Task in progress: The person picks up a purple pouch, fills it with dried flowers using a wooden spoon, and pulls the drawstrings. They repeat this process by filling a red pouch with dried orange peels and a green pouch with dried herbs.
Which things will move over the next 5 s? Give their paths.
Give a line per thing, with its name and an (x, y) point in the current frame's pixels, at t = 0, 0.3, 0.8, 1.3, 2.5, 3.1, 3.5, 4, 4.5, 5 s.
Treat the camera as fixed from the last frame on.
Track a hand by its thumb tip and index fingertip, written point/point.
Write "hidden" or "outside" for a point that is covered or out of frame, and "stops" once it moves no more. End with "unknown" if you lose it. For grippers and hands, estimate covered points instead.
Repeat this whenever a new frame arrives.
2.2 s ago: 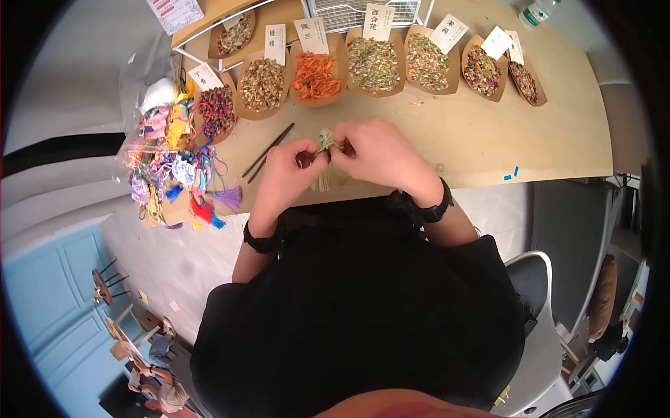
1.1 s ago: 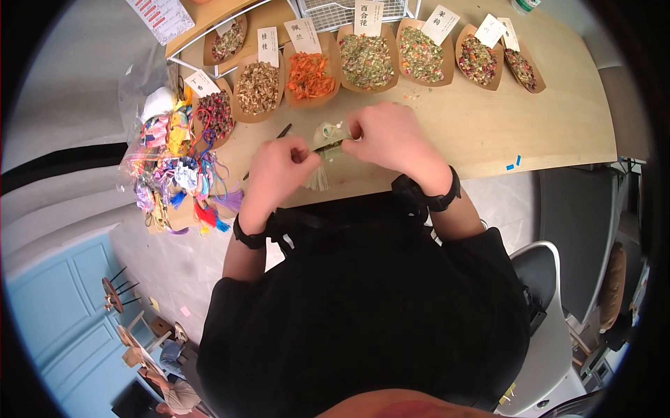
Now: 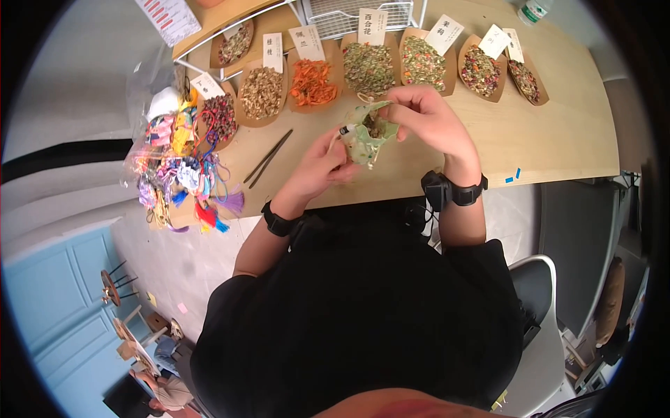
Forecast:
light green drawstring pouch: (367, 134) (386, 91) (431, 56) (433, 53) (439, 56) (441, 51) (440, 50) (441, 54) (439, 41) (446, 50)
left hand: (350, 144)/(363, 131) (357, 78)/(373, 90) (434, 44)/(411, 52) (440, 49)/(411, 44) (437, 49)/(424, 41) (440, 48)/(428, 40) (436, 42)/(423, 32) (441, 42)/(426, 31) (433, 39)/(424, 32) (438, 45)/(426, 38)
right hand: (383, 110)/(395, 125) (418, 72)/(407, 80) (473, 43)/(469, 53) stops

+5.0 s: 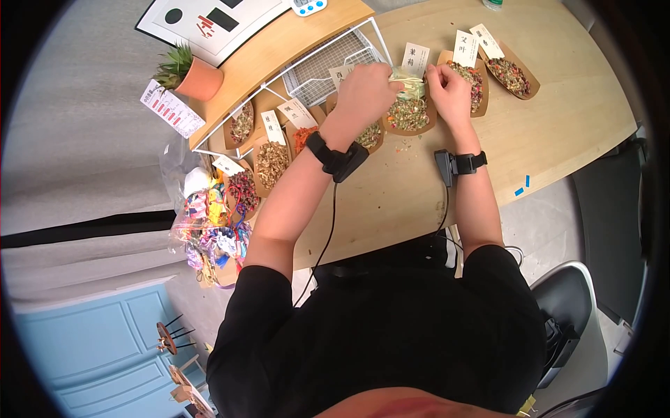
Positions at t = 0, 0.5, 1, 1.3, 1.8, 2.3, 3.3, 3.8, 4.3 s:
light green drawstring pouch: (408, 86) (410, 92) (406, 86) (403, 90) (402, 89) (407, 84) (407, 94) (410, 96) (413, 100)
left hand: (398, 85)/(387, 81) (398, 83)/(388, 84) (403, 87)/(389, 81) (402, 85)/(386, 81) (398, 84)/(388, 79) (399, 82)/(387, 80) (401, 87)/(390, 81) (406, 89)/(391, 80) (411, 87)/(393, 84)

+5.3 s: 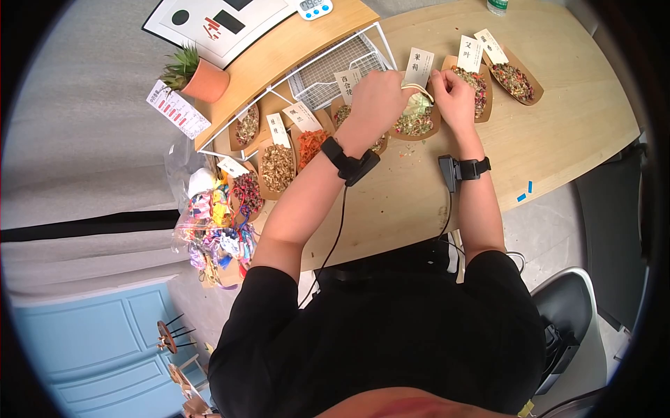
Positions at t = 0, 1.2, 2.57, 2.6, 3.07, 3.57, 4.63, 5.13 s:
left hand: (416, 93)/(399, 90) (405, 90)/(397, 83) stops

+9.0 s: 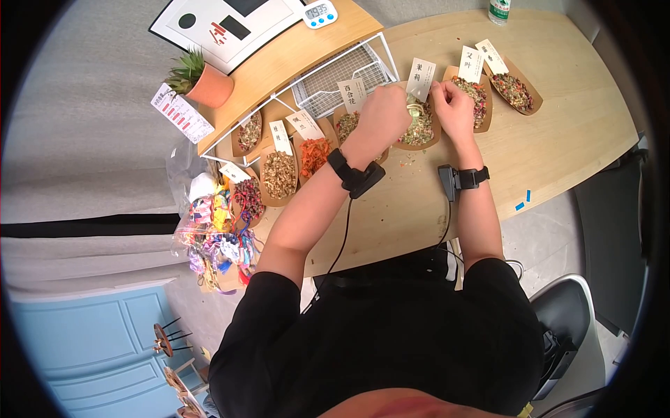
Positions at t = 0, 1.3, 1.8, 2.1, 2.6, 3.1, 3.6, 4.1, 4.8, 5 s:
light green drawstring pouch: (415, 112) (416, 117) (373, 133) (323, 179) (298, 247) (249, 259) (234, 248) (235, 247) (241, 248) (247, 246)
left hand: (408, 109)/(400, 109) (413, 106)/(407, 104) (358, 124)/(365, 114) (296, 176)/(311, 166) (278, 249)/(285, 239) (240, 266)/(242, 259) (229, 255)/(221, 256) (227, 252)/(222, 251) (234, 252)/(225, 253) (239, 249)/(229, 251)
right hand: (435, 84)/(437, 95) (435, 84)/(436, 95) (420, 89)/(415, 99) (338, 169)/(341, 174) (291, 243)/(285, 233) (271, 231)/(283, 239) (295, 227)/(305, 234) (296, 225)/(303, 234) unknown

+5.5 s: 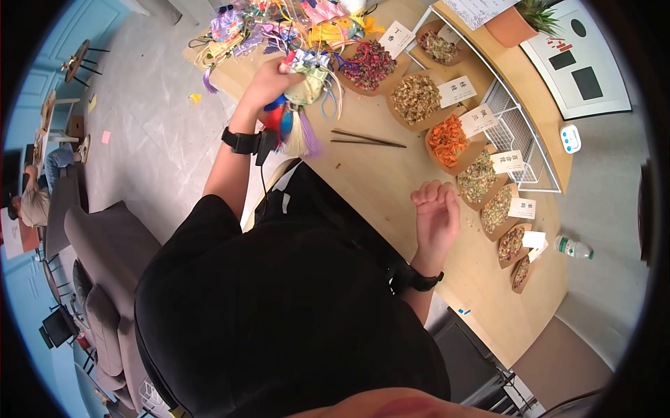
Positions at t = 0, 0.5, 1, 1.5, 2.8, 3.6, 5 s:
light green drawstring pouch: (305, 86) (271, 102) (287, 119) (287, 119) (287, 119) (287, 119) hidden
purple tasseled pouch: hidden hidden (293, 57) (285, 57) (414, 191) (377, 207) (325, 108)
stack of blue and red pouches: (308, 65) (264, 45) (311, 75) (302, 72) stops
dark wooden tongs: (368, 139) (368, 139) (368, 139) (368, 139) (368, 139) (368, 139) (428, 114)
left hand: (303, 77)/(294, 72) (267, 56)/(257, 44) (317, 86)/(307, 70) (296, 66)/(284, 67) (401, 197)/(404, 195) (370, 201)/(369, 194) (316, 108)/(316, 100)

